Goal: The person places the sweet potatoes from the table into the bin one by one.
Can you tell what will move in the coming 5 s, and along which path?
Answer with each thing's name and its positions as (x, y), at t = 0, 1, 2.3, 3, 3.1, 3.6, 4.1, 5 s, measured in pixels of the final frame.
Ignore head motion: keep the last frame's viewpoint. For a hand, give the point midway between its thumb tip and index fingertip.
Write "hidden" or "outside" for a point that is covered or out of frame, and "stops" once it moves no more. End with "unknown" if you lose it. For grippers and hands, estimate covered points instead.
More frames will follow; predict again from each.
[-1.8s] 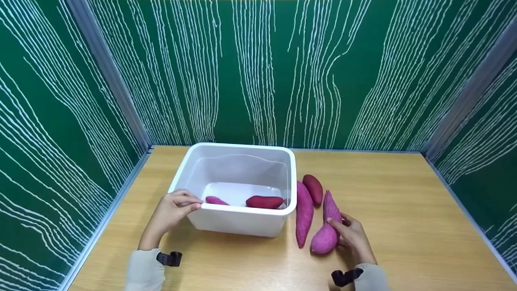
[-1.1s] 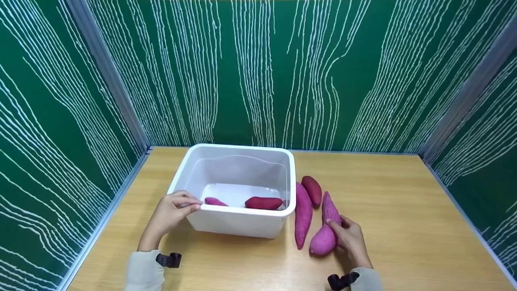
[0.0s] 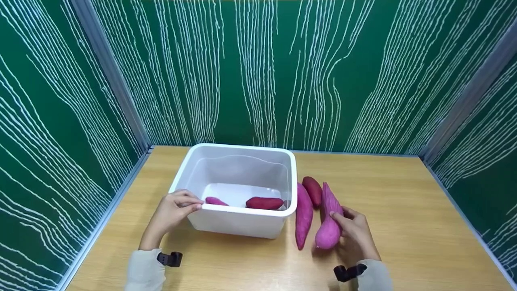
purple sweet potato with a bulbous end: (330, 217) (329, 197) (323, 180) (316, 171) (315, 170) (307, 166) (295, 163) (274, 164)
right hand: (346, 208) (344, 187) (336, 170) (328, 159) (326, 158) (318, 154) (305, 151) (282, 151)

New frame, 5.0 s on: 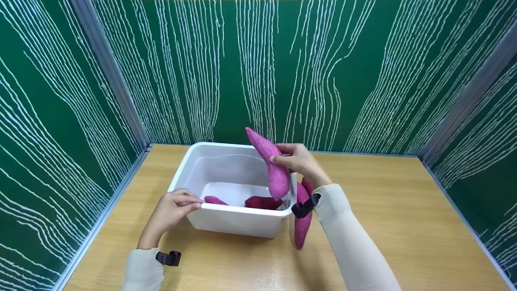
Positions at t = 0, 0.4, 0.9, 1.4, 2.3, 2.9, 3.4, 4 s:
purple sweet potato with a bulbous end: (274, 163) (269, 165) (268, 166) (254, 181) stops
right hand: (282, 150) (276, 154) (274, 156) (276, 155) (280, 156) (289, 154) (303, 156) (320, 168)

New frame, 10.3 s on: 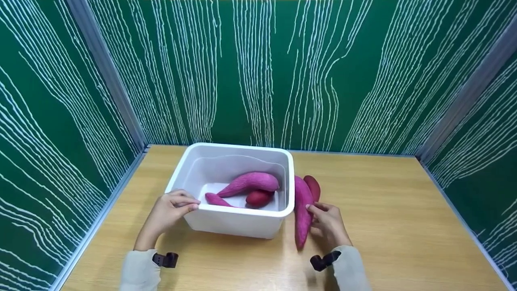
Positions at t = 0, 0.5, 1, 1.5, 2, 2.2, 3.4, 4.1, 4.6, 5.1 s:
long slender purple sweet potato: (304, 210) (308, 202) (311, 196) (312, 190) (314, 184) (315, 181) (309, 167) (296, 160) (285, 160) (275, 162)
right hand: (320, 203) (323, 197) (326, 191) (328, 185) (331, 179) (332, 176) (324, 160) (311, 155) (300, 154) (290, 155)

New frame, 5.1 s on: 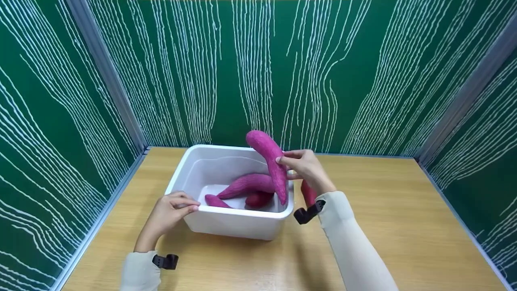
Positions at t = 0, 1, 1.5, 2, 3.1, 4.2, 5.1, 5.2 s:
long slender purple sweet potato: (275, 163) (269, 167) (269, 167) (241, 195) stops
right hand: (289, 156) (282, 159) (282, 159) (284, 158) (290, 158) (320, 157) (332, 172) (331, 174)

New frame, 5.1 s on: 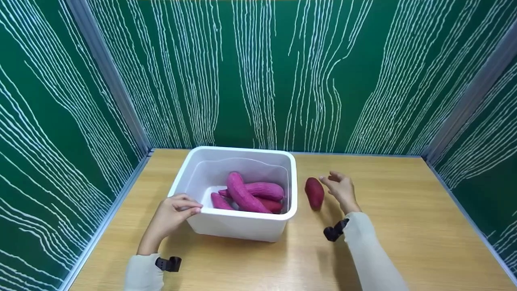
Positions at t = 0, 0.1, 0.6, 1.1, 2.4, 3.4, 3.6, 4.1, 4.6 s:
small dark red sweet potato: (314, 193) (314, 193) (314, 193) (313, 193) (308, 192) (310, 193) (310, 191) (311, 187) (312, 181)
right hand: (336, 172) (335, 175) (334, 185) (330, 189) (322, 190) (324, 192) (324, 188) (325, 184) (327, 176)

